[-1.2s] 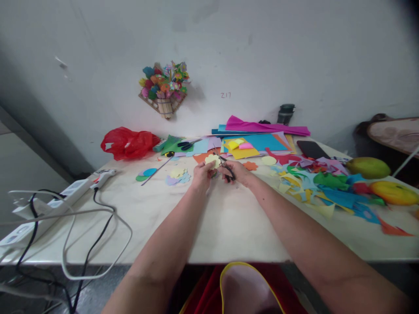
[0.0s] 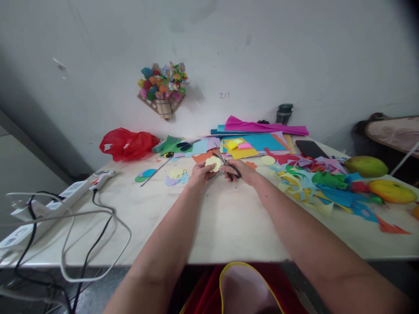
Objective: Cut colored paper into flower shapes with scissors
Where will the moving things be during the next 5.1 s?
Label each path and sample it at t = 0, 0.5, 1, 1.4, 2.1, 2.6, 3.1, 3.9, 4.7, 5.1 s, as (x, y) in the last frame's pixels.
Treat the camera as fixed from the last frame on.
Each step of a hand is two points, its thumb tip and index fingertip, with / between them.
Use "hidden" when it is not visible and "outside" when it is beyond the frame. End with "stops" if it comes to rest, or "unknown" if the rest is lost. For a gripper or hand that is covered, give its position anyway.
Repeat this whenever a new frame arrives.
left hand: (217, 164)/(213, 163) (217, 164)/(215, 164) (217, 165)/(213, 165) (217, 164)/(214, 164) (217, 164)/(213, 164) (216, 162)/(211, 164) (217, 164)/(212, 165) (216, 167)/(212, 171) stops
right hand: (217, 170)/(224, 172) (217, 174)/(224, 174) (216, 175)/(223, 175) (214, 174)/(223, 174) (214, 174)/(222, 174) (214, 174)/(222, 174) (218, 174)/(222, 171) (220, 178)/(226, 178) stops

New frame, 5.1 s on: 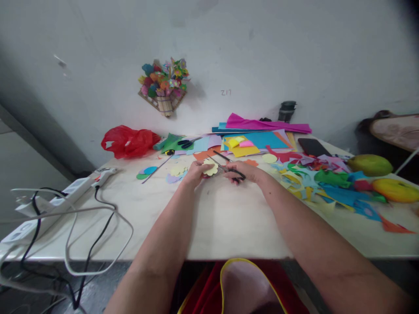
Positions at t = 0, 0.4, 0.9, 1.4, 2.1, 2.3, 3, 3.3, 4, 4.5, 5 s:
right hand: (220, 177)/(227, 177) (221, 176)/(225, 175) (221, 173)/(221, 169) stops

